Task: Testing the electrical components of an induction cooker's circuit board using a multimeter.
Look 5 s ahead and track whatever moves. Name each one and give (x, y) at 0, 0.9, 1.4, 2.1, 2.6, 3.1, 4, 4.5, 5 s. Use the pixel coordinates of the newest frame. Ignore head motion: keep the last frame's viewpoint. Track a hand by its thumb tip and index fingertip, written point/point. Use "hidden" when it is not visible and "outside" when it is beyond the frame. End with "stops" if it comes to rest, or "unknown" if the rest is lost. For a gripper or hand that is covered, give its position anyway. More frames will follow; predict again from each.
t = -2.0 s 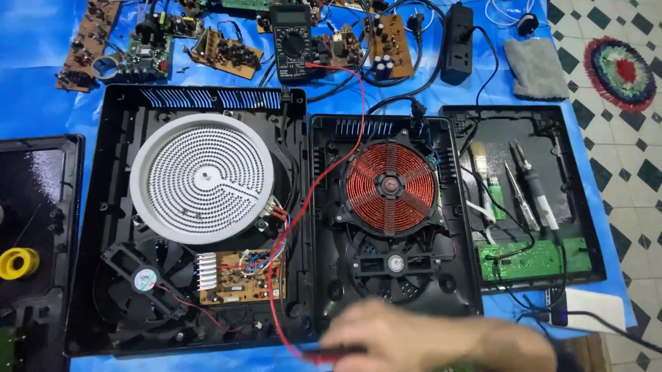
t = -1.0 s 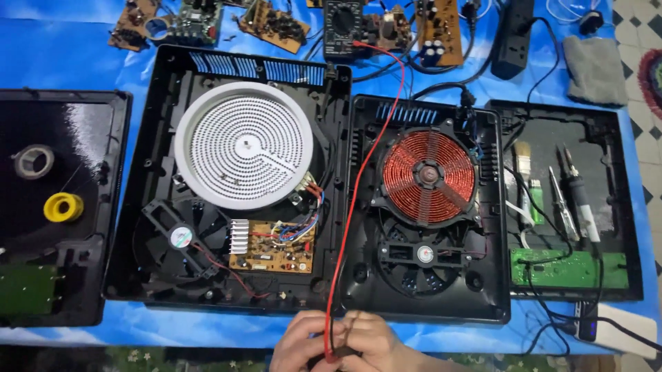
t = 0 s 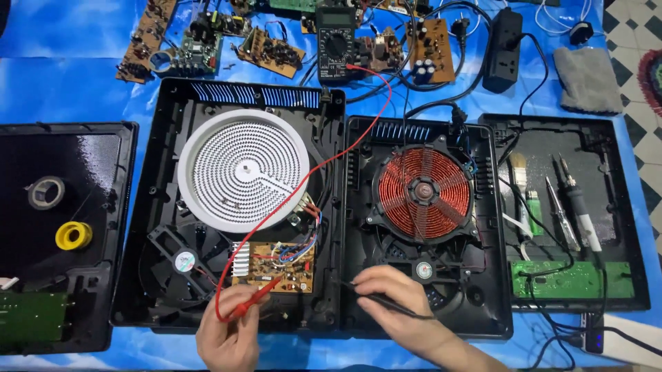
red multimeter probe: (251, 301) (225, 285) (229, 281) (229, 279) (229, 278) (231, 278) (235, 283) stops
black multimeter probe: (372, 297) (298, 278) (292, 276) (289, 274) (289, 266) (291, 269) (288, 271) stops
left hand: (254, 302)/(251, 296) (224, 288)/(212, 283) (230, 286)/(222, 277) (230, 283)/(220, 274) (231, 285)/(218, 275) (233, 286)/(220, 277) (242, 285)/(235, 279) (237, 289)/(227, 281) (234, 289)/(221, 283)
right hand: (359, 298)/(358, 291) (279, 281)/(277, 275) (281, 278)/(276, 271) (281, 276)/(275, 268) (285, 271)/(278, 263) (285, 273)/(277, 265) stops

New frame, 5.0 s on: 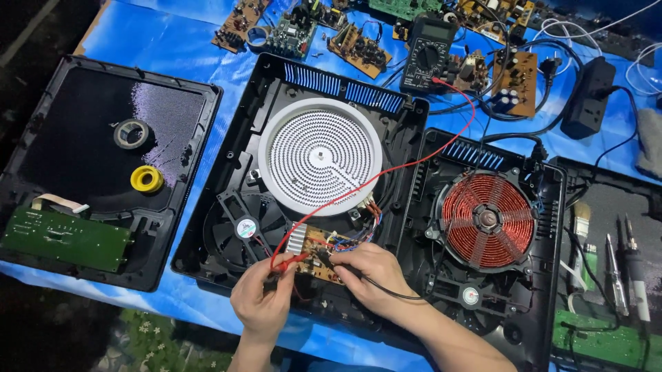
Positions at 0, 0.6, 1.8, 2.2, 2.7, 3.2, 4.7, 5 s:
black multimeter probe: (340, 266) (340, 265) (335, 274) (346, 267) (341, 265) (344, 271) (324, 272) (323, 277)
right hand: (337, 267)/(333, 259) (337, 267)/(333, 258) (331, 275)/(326, 266) (340, 267)/(337, 263) (339, 265)/(335, 259) (337, 273)/(333, 267) (326, 289)/(322, 279) (325, 293)/(322, 281)

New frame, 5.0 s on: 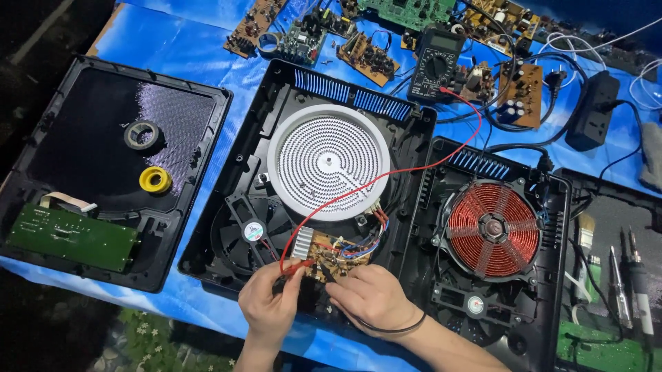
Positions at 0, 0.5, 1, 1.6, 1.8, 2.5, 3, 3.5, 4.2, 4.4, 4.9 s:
black multimeter probe: (330, 282) (335, 281) (333, 279) (338, 279) (338, 280) (338, 278) (337, 279) (333, 279) (339, 279) (342, 278) (329, 296)
left hand: (300, 270)/(292, 264) (303, 275)/(293, 269) (307, 276)/(300, 269) (297, 277)/(289, 271) (294, 274)/(285, 266) (302, 276)/(293, 268) (299, 276)/(288, 268) (298, 275)/(288, 268) (295, 279)/(285, 275) (296, 281)/(285, 278) (300, 277)/(290, 275)
right hand: (332, 298)/(329, 286) (336, 296)/(332, 287) (335, 295)/(331, 285) (341, 286)/(337, 280) (342, 285)/(337, 278) (340, 284)/(334, 275) (339, 286)/(333, 276) (336, 288)/(328, 277) (339, 285)/(332, 276) (341, 282)/(334, 273) (331, 300)/(323, 288)

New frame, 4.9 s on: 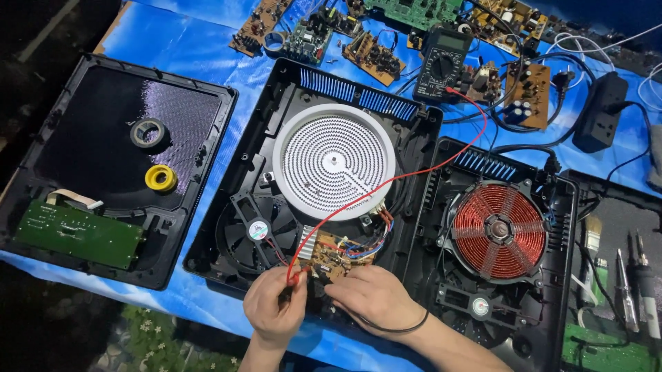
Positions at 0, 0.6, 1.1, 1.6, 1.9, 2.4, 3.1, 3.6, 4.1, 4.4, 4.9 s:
red multimeter probe: (297, 277) (297, 278) (298, 275) (297, 273) (295, 276) (298, 275) (302, 276) (304, 276) (309, 280) (312, 280) (303, 271)
black multimeter probe: (333, 297) (332, 295) (338, 284) (342, 283) (345, 284) (339, 287) (345, 285) (349, 287) (355, 285) (355, 284) (355, 274)
left hand: (304, 277)/(295, 275) (306, 277)/(295, 278) (303, 277)/(292, 274) (302, 275)/(290, 271) (299, 278)/(289, 272) (303, 278)/(294, 274) (307, 278)/(299, 275) (309, 280)/(301, 274) (315, 284)/(307, 276) (318, 285)/(312, 278) (304, 277)/(295, 268)
right hand: (335, 300)/(327, 289) (335, 302)/(325, 289) (340, 292)/(333, 284) (340, 287)/(333, 277) (344, 288)/(340, 281) (341, 293)/(333, 284) (343, 288)/(339, 283) (345, 286)/(340, 282) (348, 282)/(345, 282) (348, 282)/(345, 281) (350, 275)/(346, 270)

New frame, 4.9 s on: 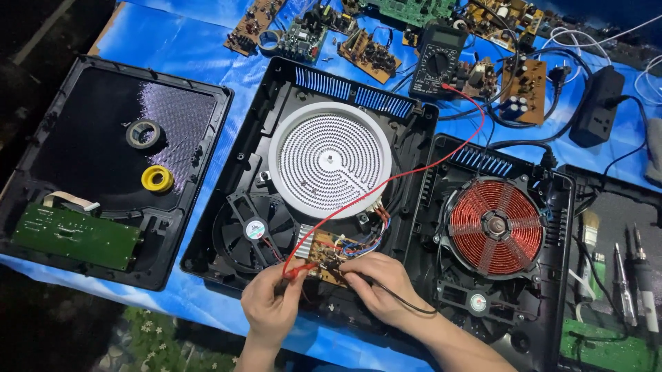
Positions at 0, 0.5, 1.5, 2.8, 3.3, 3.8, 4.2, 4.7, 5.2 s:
left hand: (301, 276)/(292, 267) (302, 276)/(291, 265) (306, 274)/(299, 266) stops

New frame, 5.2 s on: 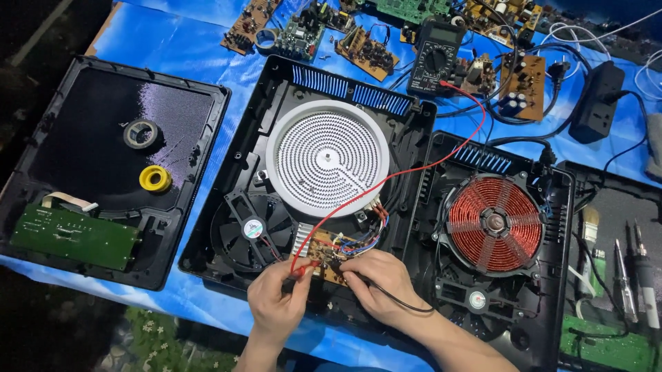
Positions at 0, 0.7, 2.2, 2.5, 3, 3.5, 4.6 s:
left hand: (308, 271)/(300, 263) (307, 270)/(300, 265) (318, 276)/(308, 277) (315, 275)/(309, 271) (315, 275)/(309, 269) stops

